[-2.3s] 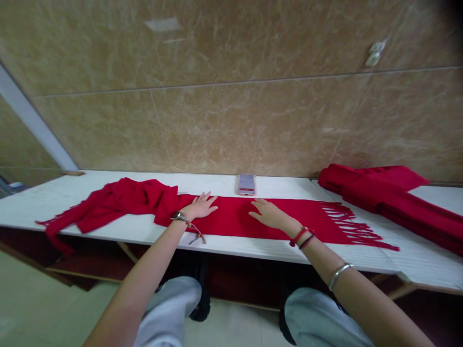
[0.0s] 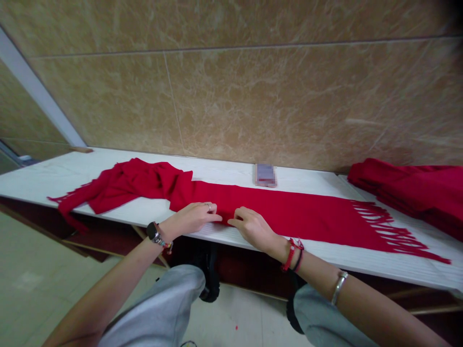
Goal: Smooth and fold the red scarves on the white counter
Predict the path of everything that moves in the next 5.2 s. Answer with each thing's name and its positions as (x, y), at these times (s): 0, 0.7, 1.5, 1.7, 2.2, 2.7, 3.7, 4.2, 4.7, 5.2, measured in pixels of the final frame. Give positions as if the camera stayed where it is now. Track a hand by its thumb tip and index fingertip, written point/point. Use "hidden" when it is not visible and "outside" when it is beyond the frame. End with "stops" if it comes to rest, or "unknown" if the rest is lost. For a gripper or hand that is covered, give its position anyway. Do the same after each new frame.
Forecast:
left hand: (210, 217)/(220, 220) (214, 222)/(224, 224) (211, 225)/(233, 225) (212, 225)/(233, 225) (211, 231)/(234, 225) (212, 232)/(233, 226) (219, 213)/(226, 205) (221, 202)/(220, 191) (223, 194)/(223, 185) (222, 193)/(222, 184)
right hand: (232, 223)/(230, 224) (235, 226)/(233, 227) (239, 219)/(229, 224) (241, 216)/(230, 219) (243, 207)/(232, 203) (231, 188)/(231, 185) (228, 195)/(226, 186) (229, 204)/(228, 190) (255, 206)/(253, 194) (332, 199)/(330, 193)

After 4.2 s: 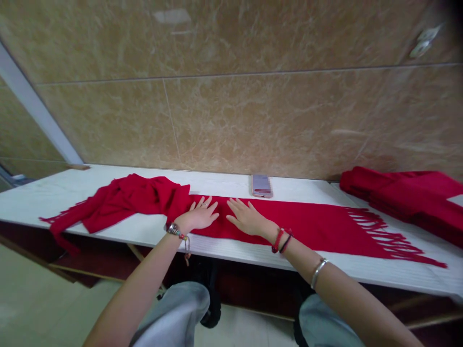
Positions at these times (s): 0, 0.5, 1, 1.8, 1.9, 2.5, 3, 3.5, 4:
long red fringed scarf: (205, 215) (203, 213) (205, 212) (218, 210) (218, 209) (230, 210) (255, 208) (254, 211) (265, 209)
left hand: (220, 215)/(218, 204) (221, 206)/(222, 198) (221, 205)/(220, 197) (274, 202)/(276, 200) (275, 200)/(276, 200) (281, 188)/(275, 191) (328, 176)/(328, 178) (339, 201)/(342, 203) (359, 225)/(351, 209)
right hand: (228, 216)/(227, 202) (254, 217)/(251, 206) (329, 208)/(326, 201) (296, 241)/(288, 241) (293, 239)/(288, 239) (300, 231)/(292, 230) (382, 227)/(356, 210) (408, 244)/(382, 231) (402, 241)/(371, 223)

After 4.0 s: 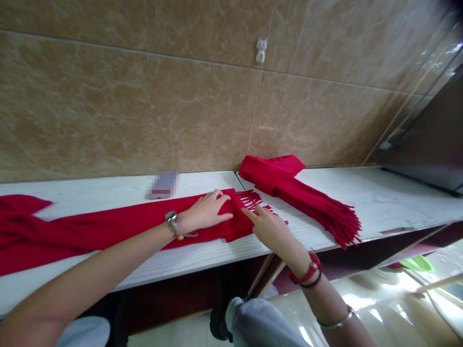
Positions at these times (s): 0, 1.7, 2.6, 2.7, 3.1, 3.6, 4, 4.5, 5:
long red fringed scarf: (130, 224) (109, 232) (113, 229) (116, 230) (120, 230) (115, 230) (120, 229) (126, 228) (119, 230)
right hand: (256, 221)/(242, 210) (238, 214)/(231, 209) (234, 216)/(228, 209) (236, 221)/(229, 215) (233, 213)/(229, 207) unknown

